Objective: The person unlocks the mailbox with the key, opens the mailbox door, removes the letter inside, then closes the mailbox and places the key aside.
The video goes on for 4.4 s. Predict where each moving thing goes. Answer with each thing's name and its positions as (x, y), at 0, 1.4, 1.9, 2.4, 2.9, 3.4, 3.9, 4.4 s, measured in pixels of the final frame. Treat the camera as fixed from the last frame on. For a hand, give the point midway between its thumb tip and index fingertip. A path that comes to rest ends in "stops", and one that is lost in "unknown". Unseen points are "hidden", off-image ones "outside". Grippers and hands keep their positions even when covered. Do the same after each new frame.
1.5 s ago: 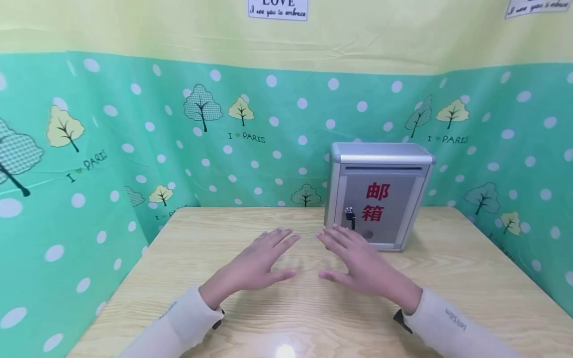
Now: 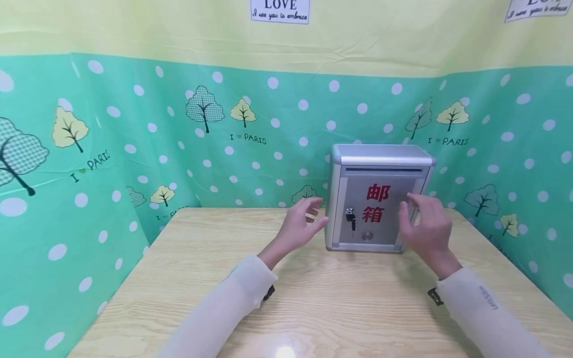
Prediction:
silver metal mailbox: (376, 198) (376, 199) (377, 199) (376, 191) (357, 183) (325, 185) (311, 192) (307, 199)
bunch of black-headed keys: (351, 218) (351, 218) (351, 218) (348, 210) (329, 203) (298, 206) (287, 211) (283, 217)
left hand: (323, 211) (333, 206) (334, 206) (329, 198) (310, 190) (281, 193) (269, 199) (265, 205)
right hand: (407, 200) (416, 198) (417, 200) (415, 194) (396, 186) (362, 186) (346, 192) (340, 197)

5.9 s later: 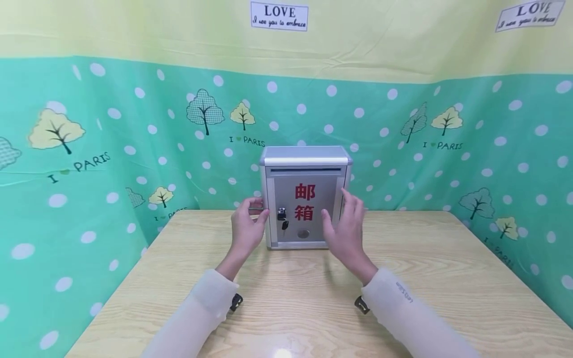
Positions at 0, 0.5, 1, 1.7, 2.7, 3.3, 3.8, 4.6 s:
right hand: (330, 200) (294, 213) (276, 218) stops

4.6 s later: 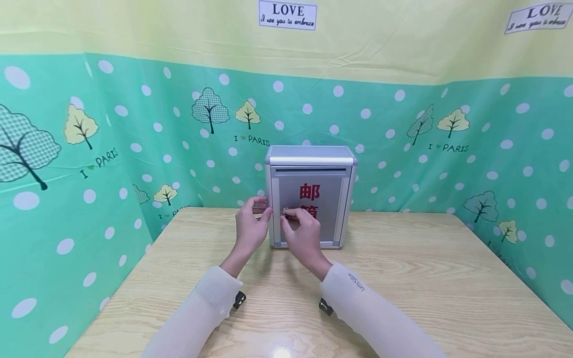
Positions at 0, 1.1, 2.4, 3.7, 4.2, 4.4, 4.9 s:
bunch of black-headed keys: (287, 217) (290, 225) (311, 243) (350, 258) (359, 260) (365, 261) (371, 262)
right hand: (279, 216) (283, 227) (308, 247) (346, 257) (355, 259) (360, 259) (367, 258)

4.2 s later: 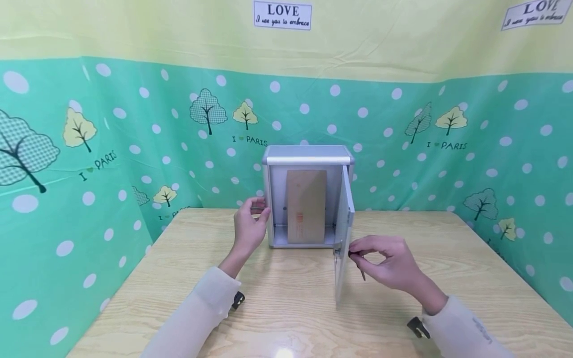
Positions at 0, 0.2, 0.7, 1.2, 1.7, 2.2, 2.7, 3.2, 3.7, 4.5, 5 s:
bunch of black-headed keys: (355, 259) (361, 260) stops
brown paper envelope: (306, 206) (306, 206) (306, 206) (306, 206) (306, 206) (308, 206) (313, 206) (315, 209) (312, 211) (296, 207) (278, 199)
left hand: (264, 205) (263, 205) (262, 203) (285, 208) (298, 208) (292, 202) (296, 200) (301, 206) (296, 210) (277, 207) (257, 196)
right hand: (351, 257) (356, 258) (364, 257) stops

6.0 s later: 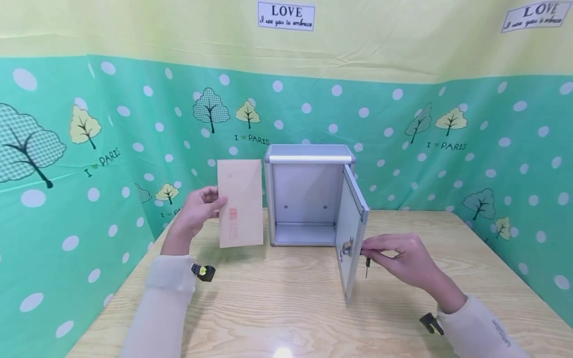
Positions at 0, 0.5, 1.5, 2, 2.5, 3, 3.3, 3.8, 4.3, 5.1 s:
brown paper envelope: (241, 203) (240, 217) (239, 239) (238, 242) (240, 244) (244, 254) stops
left hand: (221, 197) (222, 208) (220, 223) (217, 231) (215, 238) (215, 231) (226, 216) (253, 200) (263, 194) (264, 193)

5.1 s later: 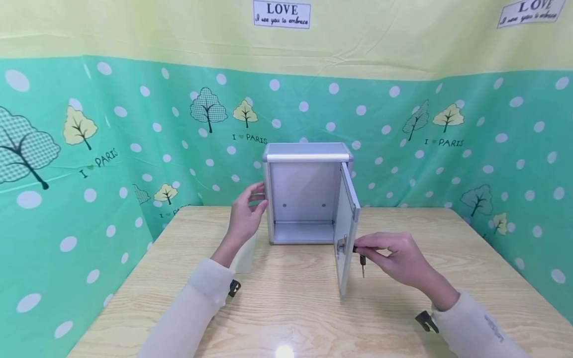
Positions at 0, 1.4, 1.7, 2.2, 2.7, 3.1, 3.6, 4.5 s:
bunch of black-headed keys: (361, 256) (322, 248) (309, 243) (297, 235) (290, 229) (286, 224) (284, 219) (283, 216)
right hand: (356, 253) (319, 248) (306, 243) (292, 235) (284, 227) (280, 221) (276, 215) (275, 211)

